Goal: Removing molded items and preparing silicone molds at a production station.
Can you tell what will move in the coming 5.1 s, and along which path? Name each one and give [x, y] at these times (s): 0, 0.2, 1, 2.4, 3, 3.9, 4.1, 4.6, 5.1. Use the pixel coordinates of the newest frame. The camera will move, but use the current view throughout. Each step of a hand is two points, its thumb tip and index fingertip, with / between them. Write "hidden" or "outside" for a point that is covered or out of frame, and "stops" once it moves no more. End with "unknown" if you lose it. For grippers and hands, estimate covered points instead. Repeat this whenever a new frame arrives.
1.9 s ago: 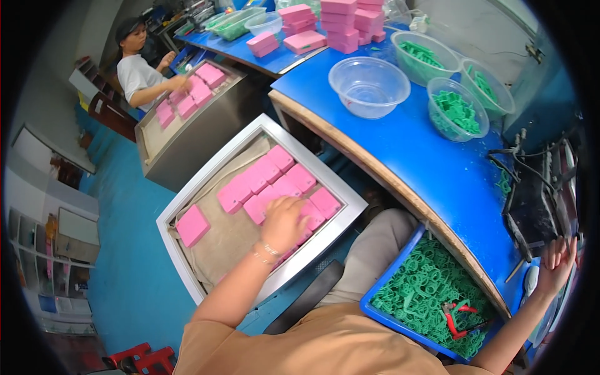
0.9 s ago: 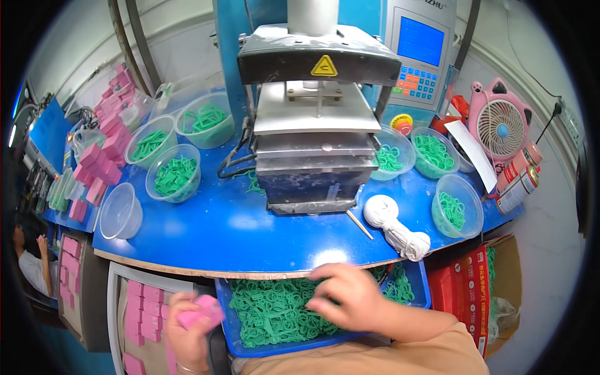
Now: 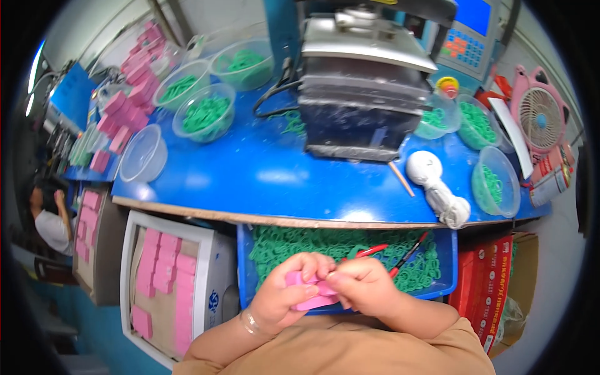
pink silicone mold: [310, 291] [311, 294] [298, 280] [314, 274] [315, 276] [314, 280] [281, 271] [281, 290] [282, 289]
pink mold insert with yellow tip: hidden [321, 292] [359, 203] [356, 213] stops
green wax ring: hidden hidden hidden hidden hidden [300, 280] [264, 267] [283, 288] [286, 285]
left hand: [318, 289]/[305, 277] [310, 297]/[299, 282] [296, 279]/[280, 271] [342, 334]/[293, 238] [309, 290]/[296, 250] [308, 312]/[311, 248] [216, 279]/[281, 242] [248, 249]/[286, 243] [254, 248]/[284, 242]
right hand: [328, 276]/[331, 299] [330, 277]/[332, 302] [361, 213]/[367, 202] [323, 273]/[313, 271] [337, 265]/[337, 245] [356, 254]/[335, 234] [331, 279]/[333, 243] [312, 319]/[322, 279] [315, 280]/[315, 268]

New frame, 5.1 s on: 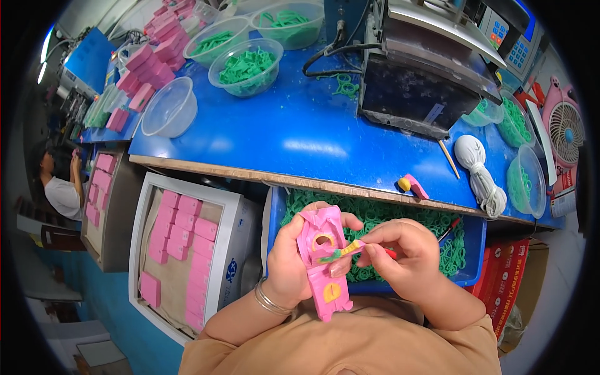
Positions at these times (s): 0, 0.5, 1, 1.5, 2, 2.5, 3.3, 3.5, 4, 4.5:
pink silicone mold: [324, 260] [326, 260] [321, 243] [331, 294] [335, 286] [331, 283] [331, 284] [332, 284] [335, 288] [327, 284]
green wax ring: [331, 256] [339, 259] [347, 261] [355, 264] [342, 261] [333, 252] [334, 250] [334, 250] [338, 257] [353, 272]
red-handled cutters: [401, 235] [401, 235] [401, 235] [401, 235] [386, 245] [387, 241] [373, 263] [374, 263] [377, 244] [383, 238]
left hand: [298, 211]/[333, 207] [296, 215]/[328, 211] [298, 238]/[312, 214] [339, 283]/[347, 251] [337, 268]/[346, 248] [331, 262]/[330, 252] [332, 258]/[333, 252] [332, 259]/[333, 255] [339, 263]/[339, 259] [345, 277]/[353, 260]
right hand: [362, 252]/[365, 239] [342, 276]/[344, 243] [343, 280]/[345, 264] [349, 279]/[349, 253] [397, 255]/[403, 244] [389, 258]/[397, 253] [375, 279]/[375, 279] [375, 277]/[376, 277] [374, 254]/[389, 243] [361, 281]/[369, 275]

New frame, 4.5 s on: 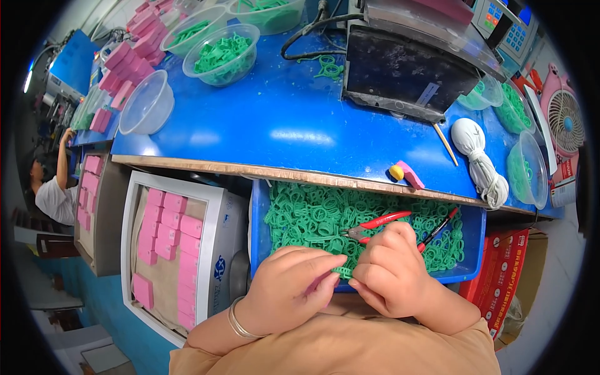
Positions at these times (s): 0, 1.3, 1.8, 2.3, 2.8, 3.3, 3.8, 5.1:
pink silicone mold: [314, 286] [326, 294] [330, 295] stops
green wax ring: [342, 272] [329, 268] [334, 269] [340, 272] stops
wooden stick tool: [445, 144] [435, 156] [480, 192] [438, 302] [411, 309] [409, 307] [414, 281] [421, 290]
right hand: [351, 282]/[360, 276] [456, 186]/[459, 176] [471, 193]/[467, 187] [378, 297]/[387, 283] [353, 292]/[364, 285] [354, 292]/[360, 281] [360, 285]/[368, 272] [366, 288]/[382, 279]

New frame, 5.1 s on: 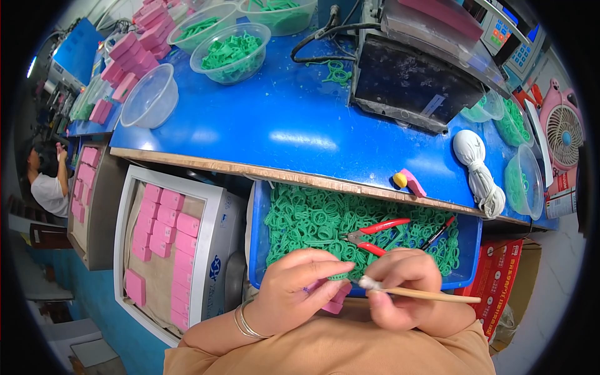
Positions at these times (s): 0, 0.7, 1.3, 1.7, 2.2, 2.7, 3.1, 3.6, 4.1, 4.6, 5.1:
pink silicone mold: [333, 296] [332, 299] [334, 279] [320, 262] [334, 273] [342, 285] [344, 307] [345, 302] [343, 267] [341, 280] [330, 253]
pink mold insert with yellow tip: [408, 182] [408, 182] [408, 182] [367, 294] [368, 258] [350, 268] hidden hidden hidden hidden hidden
wooden stick tool: [422, 293] [439, 161] stops
left hand: [335, 282]/[350, 262] [341, 291]/[346, 255] [324, 288]/[344, 266] [332, 263]/[339, 239] [317, 268]/[328, 248] [323, 278]/[343, 252] [334, 298]/[342, 277] [346, 305]/[345, 283] [337, 270]/[328, 254] [335, 274]/[337, 257] [325, 250]/[331, 226]
right hand: [367, 291]/[383, 283] [388, 266]/[400, 254] [476, 137]/[482, 129] [363, 282]/[364, 276] [379, 258]/[377, 248] [370, 282]/[371, 266] [337, 285]/[359, 275] [353, 264]/[367, 276] [353, 248]/[349, 250] [338, 289]/[347, 269] [350, 271]/[359, 249]

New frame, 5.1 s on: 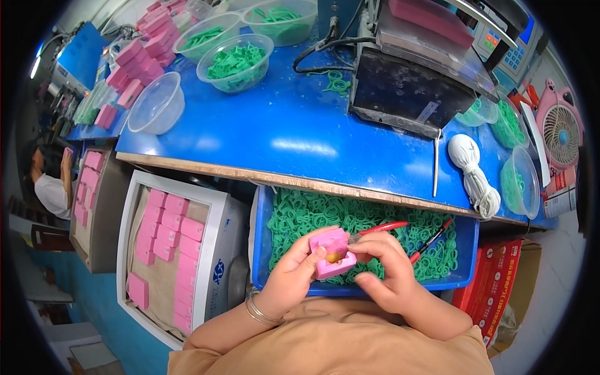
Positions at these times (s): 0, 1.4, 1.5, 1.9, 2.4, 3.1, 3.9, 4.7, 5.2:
pink silicone mold: [332, 253] [289, 154] [262, 137] [371, 234] [146, 240] [154, 258] [339, 219] [475, 53] [449, 26]
clear plastic plate: [431, 56] [434, 60] [436, 96] [393, 222] [322, 239] [304, 230] [342, 236] [437, 125] [417, 75]
pink silicone mold: [431, 22] [447, 28] [458, 45] [388, 173] [158, 255] [152, 299] stops
left hand: [327, 251]/[333, 228] [285, 186]/[287, 123] [281, 174]/[254, 112] [360, 260]/[375, 174] [162, 246]/[139, 232] [174, 269]/[139, 249] [350, 276]/[350, 225] unknown
right hand: [352, 271]/[360, 249] [477, 84]/[442, 84] [485, 151]/[438, 132] [394, 285]/[365, 245] [362, 286]/[337, 242] [341, 271]/[318, 231] [351, 294]/[332, 282] [511, 191]/[458, 124] [490, 113]/[449, 89]

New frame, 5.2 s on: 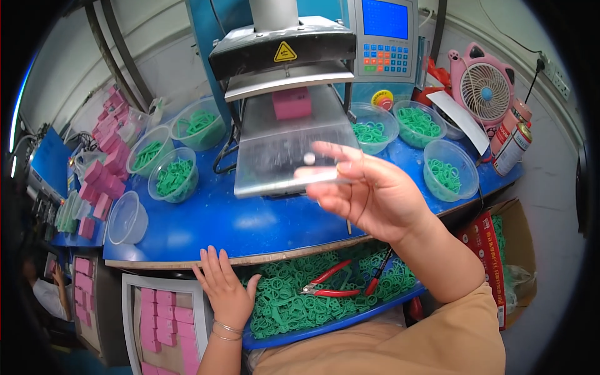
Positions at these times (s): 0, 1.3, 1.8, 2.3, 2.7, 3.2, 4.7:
clear plastic plate: [294, 148] [287, 131] [309, 126] stops
pink silicone mold: [185, 315] [185, 315] [185, 315] [187, 315] [185, 317] [267, 325] [265, 326]
left hand: [254, 278]/[221, 251] [249, 279]/[218, 253] [154, 295]/[143, 287] [198, 320]/[179, 311] [196, 322]/[178, 314] [285, 326]/[276, 307] [259, 324]/[252, 319]
right hand: [345, 157]/[316, 151] [328, 120]/[321, 150] [346, 239]/[347, 219] [372, 211]/[367, 201] [345, 264]/[350, 251] [272, 343]/[267, 307] [348, 234]/[342, 261]

